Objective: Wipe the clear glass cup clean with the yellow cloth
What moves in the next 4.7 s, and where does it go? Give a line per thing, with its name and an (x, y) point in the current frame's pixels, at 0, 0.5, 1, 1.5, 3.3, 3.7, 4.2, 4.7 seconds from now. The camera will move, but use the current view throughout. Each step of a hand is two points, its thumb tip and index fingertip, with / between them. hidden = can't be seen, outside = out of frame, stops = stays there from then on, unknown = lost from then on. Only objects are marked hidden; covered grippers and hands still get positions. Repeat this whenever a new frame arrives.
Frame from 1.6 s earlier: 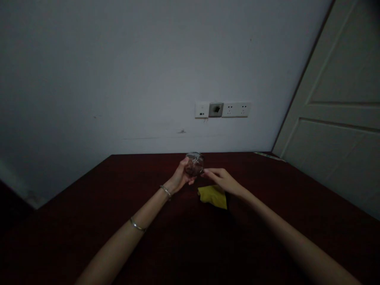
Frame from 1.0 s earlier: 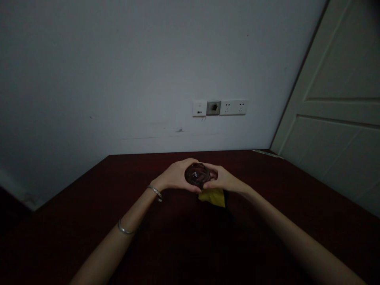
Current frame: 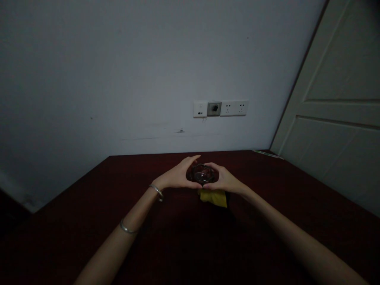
shallow clear glass cup: (203, 174) (234, 169) (261, 176) (259, 181) stops
left hand: (201, 189)/(201, 157) (192, 167)/(192, 159) (183, 163)/(187, 167) (184, 162)/(189, 168) (182, 175)/(172, 167) (175, 178)/(165, 170) (179, 179)/(171, 172) (179, 179)/(173, 172)
right hand: (204, 188)/(201, 167) (232, 177)/(235, 164) (256, 180)/(269, 173) (254, 185)/(268, 178) unknown

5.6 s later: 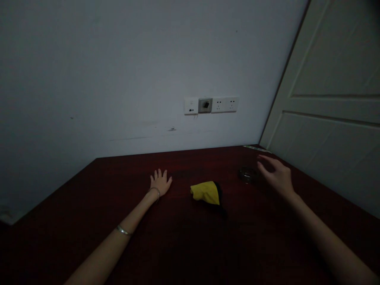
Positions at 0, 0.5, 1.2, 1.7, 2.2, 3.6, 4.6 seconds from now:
shallow clear glass cup: (247, 175) (249, 174) (251, 174) (229, 160) (143, 191) (131, 205) (134, 207)
left hand: (171, 177)/(165, 171) (171, 177)/(166, 170) (172, 178)/(166, 171) (159, 172)/(157, 166) (122, 213)/(131, 181) (120, 217)/(127, 197) (124, 216)/(130, 199)
right hand: (257, 164)/(257, 155) (244, 180)/(254, 162) (245, 179)/(259, 161) (222, 169)/(237, 147) (132, 212)/(144, 170) (123, 227)/(133, 185) (164, 213)/(153, 196)

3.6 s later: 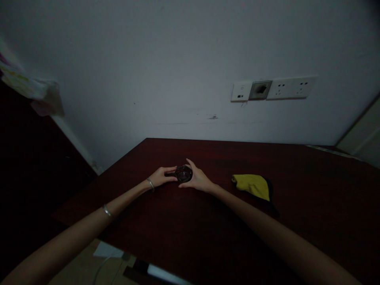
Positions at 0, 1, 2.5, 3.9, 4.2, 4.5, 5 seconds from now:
yellow cloth with black trim: (253, 186) (253, 186) (228, 195) (179, 205) stops
left hand: (177, 181)/(180, 168) (179, 180)/(181, 170) (233, 197)/(226, 197) (159, 201)/(152, 197) (192, 178)/(185, 181) (238, 177)/(234, 170) (243, 174)/(234, 164)
right hand: (180, 188)/(186, 158) (220, 186)/(209, 169) (227, 207)/(227, 172) (211, 204)/(209, 177) (233, 190)/(227, 173) (256, 183)/(251, 171) unknown

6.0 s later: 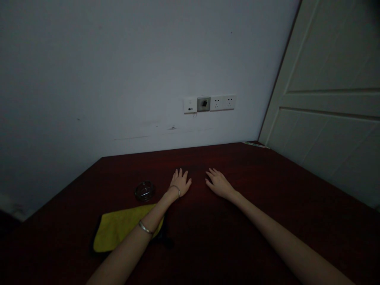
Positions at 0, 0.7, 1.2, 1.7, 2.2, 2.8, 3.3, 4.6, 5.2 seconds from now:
yellow cloth with black trim: (126, 227) (126, 227) (126, 227) (127, 231) (127, 233) (131, 228) (140, 201) (140, 196) (141, 196)

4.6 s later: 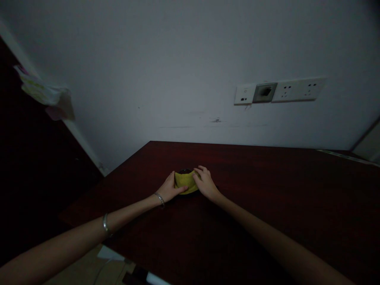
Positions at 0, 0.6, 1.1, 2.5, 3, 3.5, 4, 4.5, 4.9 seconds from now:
shallow clear glass cup: (185, 173) (184, 172) (183, 171) (258, 175) stops
yellow cloth with black trim: (186, 182) (185, 181) (184, 181) (262, 187) (262, 188) (264, 191) (260, 190) (287, 193) (292, 172)
left hand: (187, 187)/(179, 174) (189, 189)/(177, 165) (187, 187)/(176, 163) (265, 196)/(247, 164) (265, 198)/(248, 164) (266, 187)/(244, 159) (248, 162)/(242, 150) (261, 167)/(253, 150) (290, 188)/(277, 166)
right hand: (192, 173)/(192, 168) (186, 166)/(187, 165) (183, 167)/(184, 165) (260, 169)/(258, 168) (259, 170)/(257, 168) (273, 185)/(267, 179) (268, 188)/(267, 190) (281, 177)/(281, 178) (294, 154)/(296, 157)

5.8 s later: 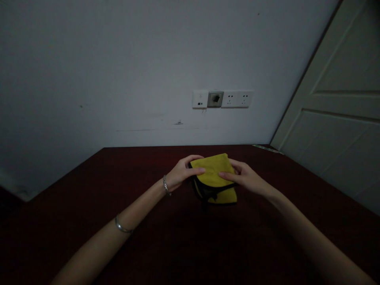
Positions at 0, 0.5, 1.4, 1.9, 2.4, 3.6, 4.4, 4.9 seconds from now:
yellow cloth with black trim: (214, 177) (217, 177) (231, 155) (223, 167) (209, 168) (206, 165) (213, 165) (213, 177)
left hand: (206, 172)/(206, 162) (200, 158)/(211, 171) (206, 180)/(199, 161) (206, 192)/(197, 167) (207, 196)/(200, 170) (209, 192)/(202, 174) stops
right hand: (220, 175)/(212, 166) (227, 171)/(223, 173) (230, 151)/(238, 147) (221, 168)/(218, 162) (209, 179)/(202, 181) (206, 178)/(209, 181) (203, 187)/(204, 184) (201, 181)/(201, 180)

